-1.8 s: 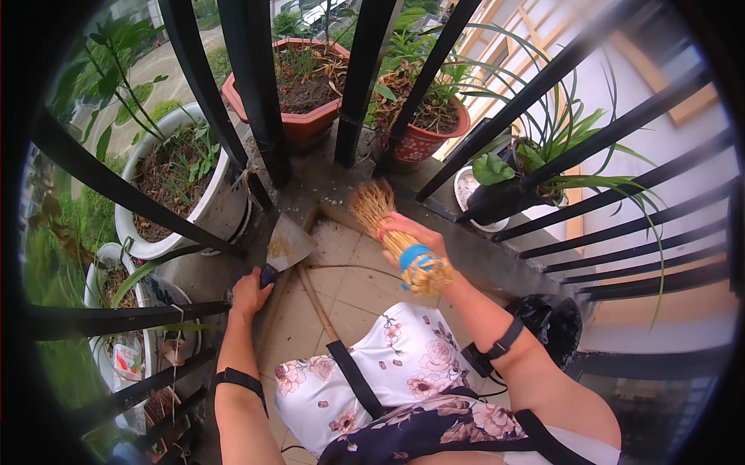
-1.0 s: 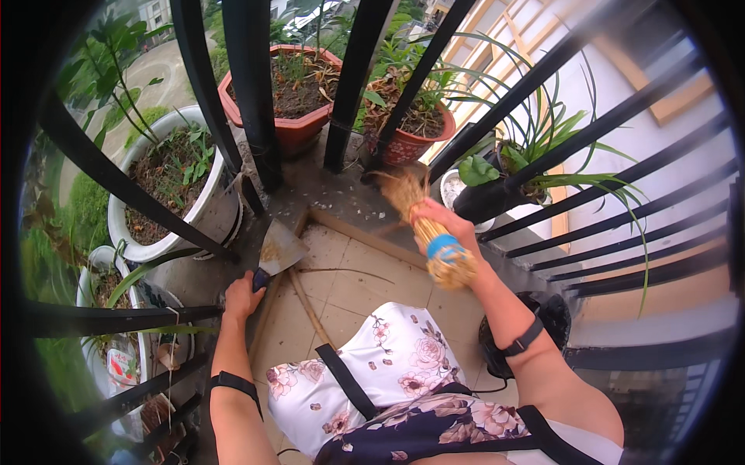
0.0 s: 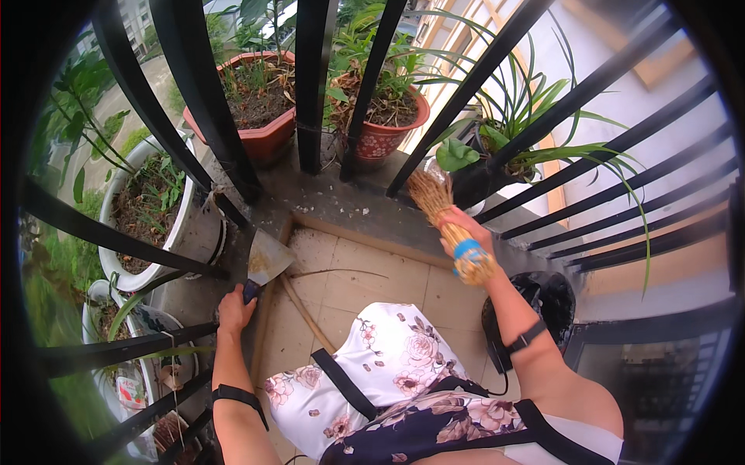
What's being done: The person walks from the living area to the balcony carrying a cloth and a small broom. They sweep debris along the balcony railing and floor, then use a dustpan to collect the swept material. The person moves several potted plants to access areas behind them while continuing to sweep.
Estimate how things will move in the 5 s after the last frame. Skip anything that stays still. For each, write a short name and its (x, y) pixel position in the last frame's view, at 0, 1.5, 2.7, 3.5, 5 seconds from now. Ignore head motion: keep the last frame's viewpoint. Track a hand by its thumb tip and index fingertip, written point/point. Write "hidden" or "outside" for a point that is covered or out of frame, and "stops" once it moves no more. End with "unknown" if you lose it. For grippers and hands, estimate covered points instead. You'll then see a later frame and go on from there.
small straw hand broom with blue band: (453, 229) (363, 272) (427, 286) (406, 228) (348, 189)
right hand: (446, 247)/(449, 227) (382, 269)/(374, 254) (435, 294)/(432, 280) (395, 242)/(396, 215) (345, 206)/(330, 191)

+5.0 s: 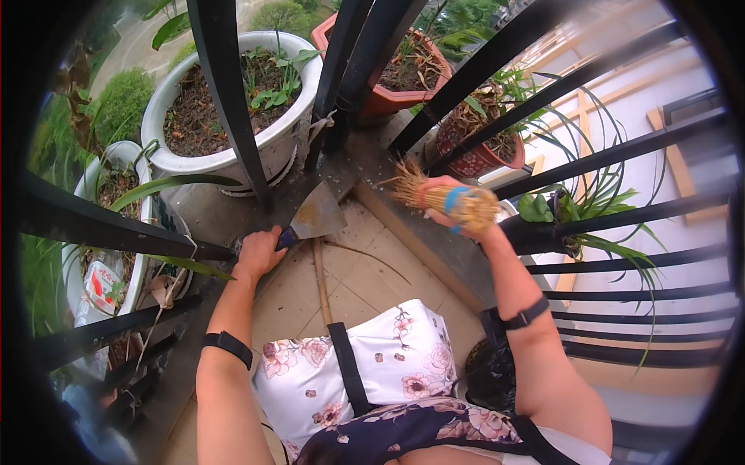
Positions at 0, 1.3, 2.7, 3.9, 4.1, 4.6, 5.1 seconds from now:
small straw hand broom with blue band: (440, 195) (447, 207) (405, 147) (337, 191) (360, 186) (299, 226) (333, 231)
metal scraper with dark blue handle: (310, 220) (302, 216) (295, 220) (268, 230) (267, 230) (262, 234) (257, 238)
left hand: (284, 251)/(275, 234) (278, 244)/(270, 228) (257, 252)/(251, 236) (232, 267)/(225, 251) (230, 270)/(223, 252) (223, 274)/(215, 257) (214, 281)/(206, 265)
right hand: (428, 209)/(422, 189) (428, 217)/(434, 198) (376, 162)/(378, 137) (338, 199)/(337, 175) (336, 202)/(337, 176) (310, 245)/(302, 219) (311, 246)/(309, 217)

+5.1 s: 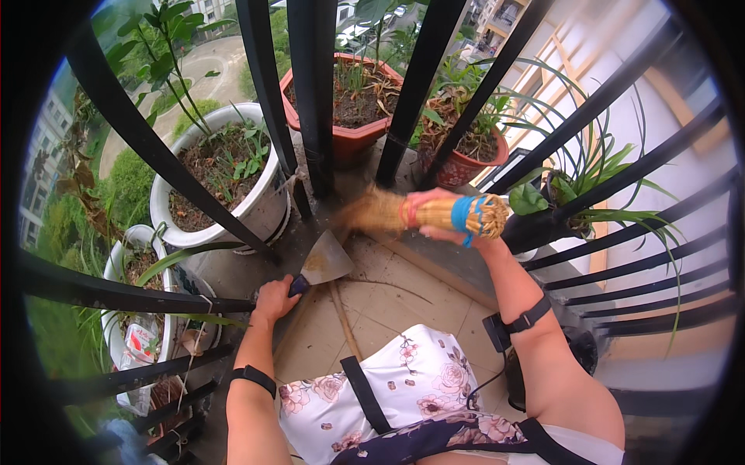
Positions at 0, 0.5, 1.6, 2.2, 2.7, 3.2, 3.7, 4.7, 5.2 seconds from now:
small straw hand broom with blue band: (421, 212) (393, 216) (370, 248) (422, 274) (406, 304) (513, 387) (499, 398) (477, 399) (462, 416)
metal scraper with dark blue handle: (319, 265) (312, 272) outside stops
round red plant pot with white floral pattern: (463, 151) (463, 151) (463, 151) (463, 151) (463, 151) (463, 151) (463, 151) (420, 299) (403, 334)
left hand: (298, 297)/(288, 284) (290, 304)/(281, 291) (174, 204)/(168, 209) (173, 219)/(175, 235) (171, 257)/(176, 267) (166, 303)/(163, 303) (399, 342)/(398, 335) (403, 303)/(412, 299) (393, 335)/(399, 331)
right hand: (405, 228)/(401, 204) (386, 247)/(380, 226) (377, 267)/(367, 251) (400, 284)/(397, 263) (401, 329)/(396, 317) (501, 398)/(511, 379) (486, 407)/(498, 390) (459, 401)/(485, 386) (440, 420)/(460, 408)

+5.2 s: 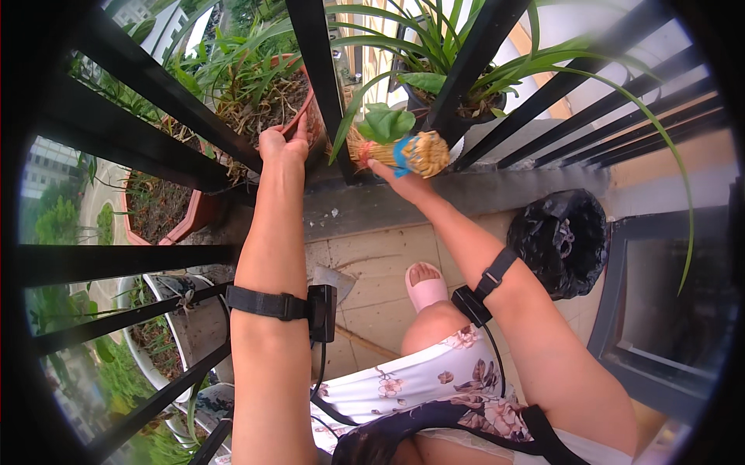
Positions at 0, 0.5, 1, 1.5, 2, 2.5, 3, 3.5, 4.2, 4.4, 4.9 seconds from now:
small straw hand broom with blue band: (390, 151) (475, 297) (352, 271) (428, 274) (393, 297) (392, 326) (420, 318) (417, 348) (399, 378) (378, 391) (361, 382)
round red plant pot with white floral pattern: (275, 113) (274, 130) (282, 134) (286, 140) (280, 156) (283, 164) (293, 171) (309, 186) (323, 230) stops
left hand: (278, 126)/(287, 124) (287, 146)/(295, 141) (294, 157)/(306, 151) (295, 164)/(309, 159) (291, 173)/(306, 159) (290, 181)/(305, 167) (298, 187)/(313, 176) (307, 198)/(316, 193) (368, 359)/(397, 356) (354, 376)/(377, 365) (367, 387)/(340, 367)
right hand: (368, 166)/(381, 144) (460, 311)/(463, 288) (353, 284)/(342, 278) (418, 291)/(407, 275) (397, 309)/(381, 309) (405, 335)/(387, 334) (422, 327)/(412, 322) (427, 351)/(411, 350) (415, 385)/(388, 392) (406, 396)/(369, 406) (376, 399)/(350, 390)

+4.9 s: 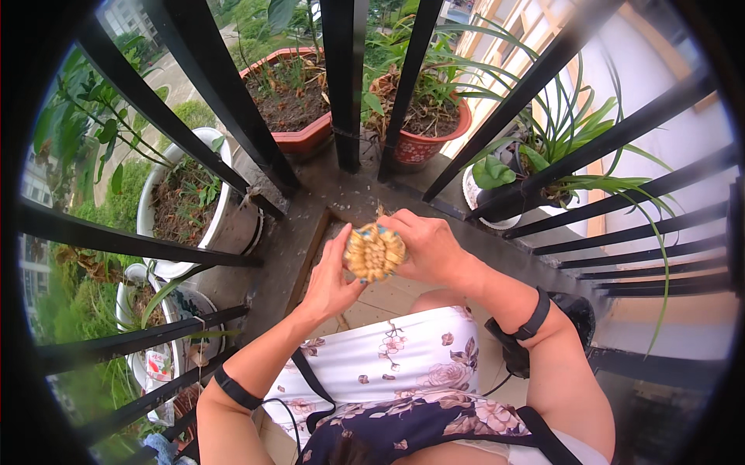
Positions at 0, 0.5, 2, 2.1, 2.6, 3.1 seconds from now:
small straw hand broom with blue band: (375, 248) (305, 220) (316, 221) (334, 221) (340, 201) (289, 180)
round red plant pot with white floral pattern: (424, 126) (424, 126) (424, 146) (425, 146) (420, 150) (420, 153)
left hand: (368, 268)/(359, 233) (324, 232)/(309, 210) (337, 221)/(320, 194) (347, 215)/(336, 192) (356, 201)/(344, 180) (310, 196)/(305, 171)
right hand: (380, 267)/(373, 232) (481, 169)/(472, 173) (477, 130)/(473, 129) (477, 131)/(472, 128) (474, 135)/(471, 135) (472, 139)/(470, 137)

